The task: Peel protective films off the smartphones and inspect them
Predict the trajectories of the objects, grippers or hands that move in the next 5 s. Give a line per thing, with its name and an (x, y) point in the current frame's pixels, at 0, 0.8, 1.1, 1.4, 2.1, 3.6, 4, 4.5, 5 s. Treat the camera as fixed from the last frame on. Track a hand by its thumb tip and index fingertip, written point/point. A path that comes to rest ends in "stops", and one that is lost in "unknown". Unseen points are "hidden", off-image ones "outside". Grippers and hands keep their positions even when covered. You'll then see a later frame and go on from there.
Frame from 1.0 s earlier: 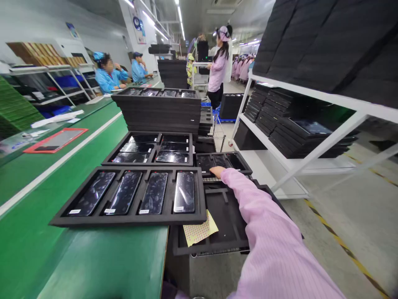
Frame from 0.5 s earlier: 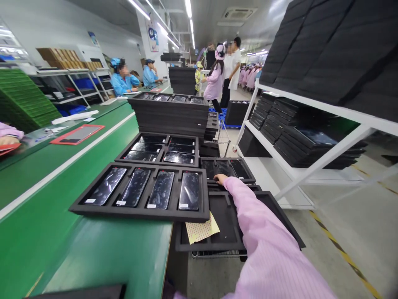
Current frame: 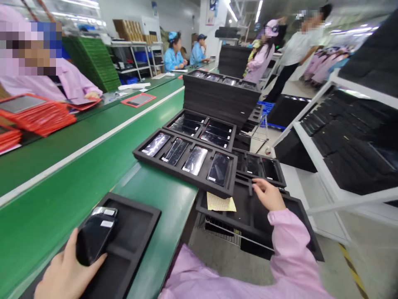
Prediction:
stack of dark smartphones: (97, 234) outside outside outside outside outside outside outside outside
left hand: (101, 242)/(74, 228) outside outside outside outside outside outside outside outside
right hand: (254, 186)/(252, 181) outside unknown

